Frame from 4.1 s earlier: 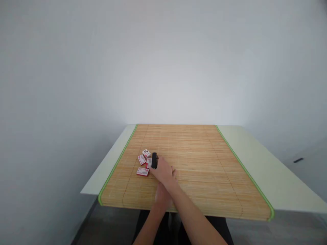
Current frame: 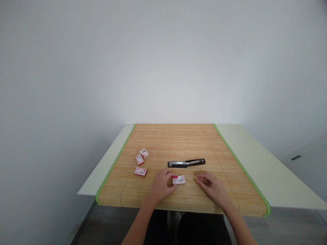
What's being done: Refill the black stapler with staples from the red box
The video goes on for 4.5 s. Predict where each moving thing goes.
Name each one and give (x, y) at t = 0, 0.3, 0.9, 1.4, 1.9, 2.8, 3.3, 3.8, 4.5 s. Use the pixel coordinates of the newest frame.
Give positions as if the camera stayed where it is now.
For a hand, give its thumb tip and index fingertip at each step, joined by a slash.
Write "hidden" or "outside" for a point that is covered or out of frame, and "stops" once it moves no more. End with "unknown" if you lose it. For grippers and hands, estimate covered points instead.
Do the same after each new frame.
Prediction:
left hand: (176, 185)/(178, 178) (177, 186)/(176, 177) (178, 186)/(177, 177) (173, 186)/(172, 178) (171, 185)/(170, 177) (171, 185)/(170, 177) (171, 185)/(170, 177) (173, 185)/(172, 178) (177, 187)/(174, 180)
right hand: (199, 181)/(199, 179) (191, 184)/(191, 182) (189, 184)/(189, 181) (192, 185)/(189, 178) (190, 183)/(188, 174) (185, 174)/(185, 176) (190, 179)/(190, 177) (188, 178)/(188, 179) (185, 178)/(186, 179)

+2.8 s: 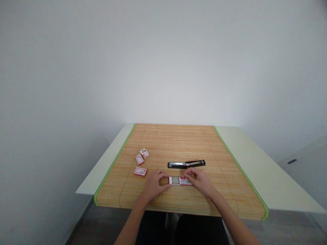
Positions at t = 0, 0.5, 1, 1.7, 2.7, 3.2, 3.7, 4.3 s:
silver strip of staples: (183, 177) (186, 179) (185, 178) (183, 177) (175, 161) stops
left hand: (171, 185)/(170, 178) (171, 185)/(170, 178) (173, 186)/(172, 178) (176, 188)/(174, 180) (172, 169)/(171, 161) stops
right hand: (186, 175)/(185, 177) (190, 180)/(190, 178) (188, 179)/(188, 180) (185, 179)/(186, 180) (176, 163)/(176, 161) stops

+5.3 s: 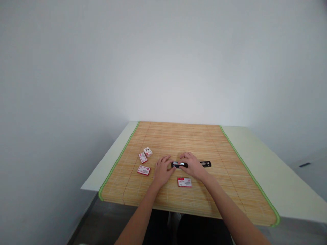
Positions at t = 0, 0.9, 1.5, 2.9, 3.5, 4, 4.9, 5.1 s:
black stapler: (188, 165) (184, 165) (182, 164) (191, 169) (191, 175) stops
red and white staple box: (184, 182) (184, 182) (184, 182) (176, 177) (183, 179) stops
left hand: (175, 168)/(175, 162) (175, 168)/(175, 162) (175, 169)/(175, 162) (179, 186)/(176, 169) (186, 187)/(184, 173) (185, 188)/(184, 175) (147, 174)/(141, 164) (147, 171)/(144, 167)
right hand: (181, 167)/(178, 164) (195, 163)/(194, 157) (187, 168)/(185, 158) (194, 179)/(194, 167) (192, 188)/(192, 173) stops

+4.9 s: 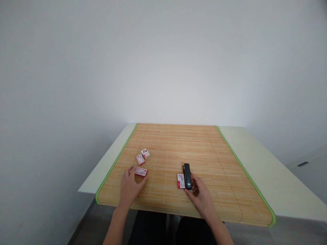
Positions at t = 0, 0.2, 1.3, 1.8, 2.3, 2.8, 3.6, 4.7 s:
red and white staple box: (141, 171) (142, 171) (179, 179) (181, 180) (181, 180) (181, 180) hidden hidden
red and white staple box: (141, 159) (141, 159) (141, 159) (141, 159) (141, 159) (144, 160) (181, 178) (181, 179)
left hand: (144, 175)/(138, 166) (145, 173)/(141, 168) (181, 188)/(182, 171) (183, 189)/(184, 172) (165, 172)/(163, 160) (146, 164)/(139, 154) (183, 188)/(182, 170) (153, 157)/(149, 151)

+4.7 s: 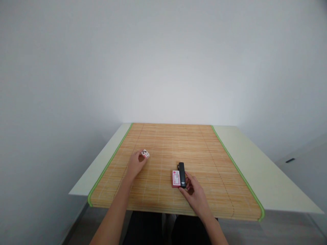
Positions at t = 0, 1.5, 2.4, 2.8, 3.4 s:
black stapler: (182, 175) (183, 175) (186, 175) (211, 173) (218, 171)
red and white staple box: (176, 178) (178, 178) (181, 179) (207, 178) (213, 174)
small white patterned box: (145, 154) (175, 165) (178, 166) (201, 165) (207, 162)
left hand: (148, 157)/(145, 151) (176, 170)/(173, 162) (178, 172)/(175, 167) (202, 168)/(205, 165) (207, 167)/(213, 165)
right hand: (182, 187)/(186, 172) (182, 188)/(183, 173) (185, 188)/(184, 181) (211, 187)/(209, 180) (218, 184)/(216, 177)

